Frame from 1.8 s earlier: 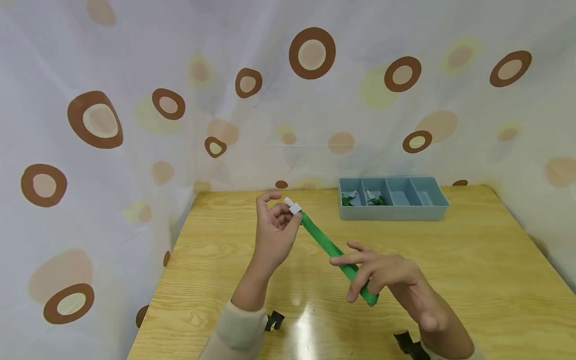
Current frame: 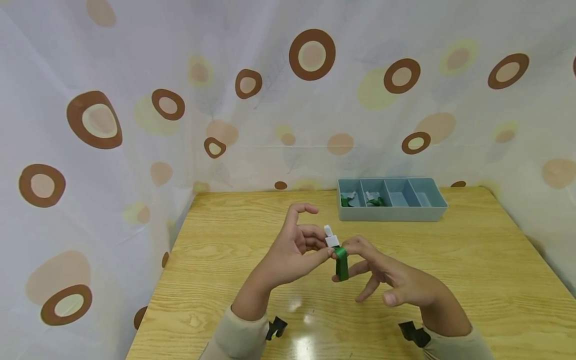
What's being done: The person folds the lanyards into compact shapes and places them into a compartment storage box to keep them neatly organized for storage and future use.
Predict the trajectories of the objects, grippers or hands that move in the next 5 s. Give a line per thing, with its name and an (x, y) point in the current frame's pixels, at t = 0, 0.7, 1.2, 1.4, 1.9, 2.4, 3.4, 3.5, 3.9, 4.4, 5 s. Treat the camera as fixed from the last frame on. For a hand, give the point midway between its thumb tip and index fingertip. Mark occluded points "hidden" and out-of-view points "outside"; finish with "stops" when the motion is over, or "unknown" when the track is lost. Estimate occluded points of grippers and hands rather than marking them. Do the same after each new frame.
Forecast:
green lanyard with white clip: (339, 256) (342, 255) (341, 255) (341, 254) (339, 255) (339, 256) (329, 236) (329, 235) (331, 235) (337, 234) (336, 236)
left hand: (330, 229) (337, 232) (338, 231) (339, 234) (338, 235) (339, 236) (316, 221) (313, 220) (313, 221) (316, 222) (319, 227)
right hand: (363, 259) (365, 256) (364, 257) (363, 257) (357, 259) (352, 261) (349, 244) (351, 242) (349, 244) (353, 238) (356, 239)

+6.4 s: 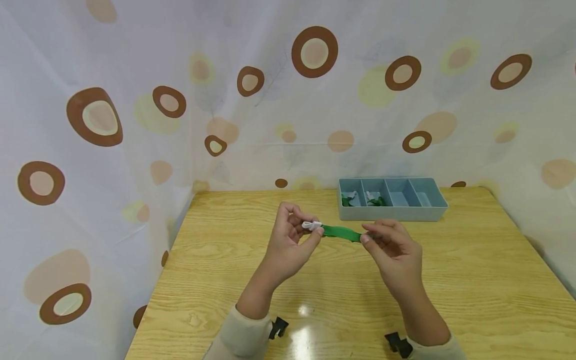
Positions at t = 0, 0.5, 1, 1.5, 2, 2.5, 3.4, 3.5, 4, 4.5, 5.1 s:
green lanyard with white clip: (337, 232) (335, 237) (336, 243) (337, 247) (343, 243) (348, 237) (336, 241) (335, 238) (330, 231) (324, 230) (328, 242)
left hand: (318, 224) (321, 225) (329, 228) (331, 236) (335, 232) (344, 236) (338, 228) (337, 226) (330, 219) (325, 217) (329, 226)
right hand: (366, 232) (362, 244) (353, 242) (348, 247) (349, 243) (349, 233) (346, 245) (347, 242) (345, 244) (342, 258) (342, 275)

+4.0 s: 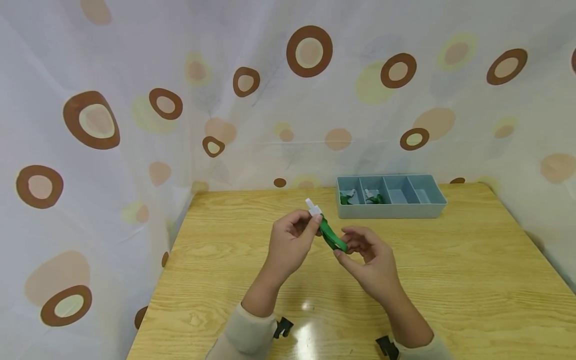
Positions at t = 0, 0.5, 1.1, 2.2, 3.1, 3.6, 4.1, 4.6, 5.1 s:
green lanyard with white clip: (327, 230) (321, 229) (325, 241) (337, 246) (336, 248) (337, 248) (342, 247) stops
left hand: (327, 218) (322, 216) (326, 225) (340, 241) (343, 251) (344, 251) stops
right hand: (342, 243) (339, 256) (339, 273) (345, 256) (341, 256) (347, 250) (350, 248) (353, 251) (353, 253)

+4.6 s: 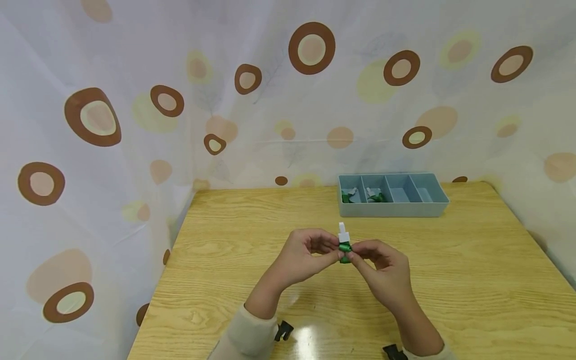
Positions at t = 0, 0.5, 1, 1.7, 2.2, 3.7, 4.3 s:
green lanyard with white clip: (345, 246) (346, 248) (349, 238) (359, 238) (362, 238) (409, 185) (406, 194)
left hand: (346, 248) (350, 248) (347, 228) (355, 214) (356, 208) (359, 211) (359, 211)
right hand: (355, 250) (355, 252) (357, 242) (366, 239) (370, 240) (410, 184) (404, 193)

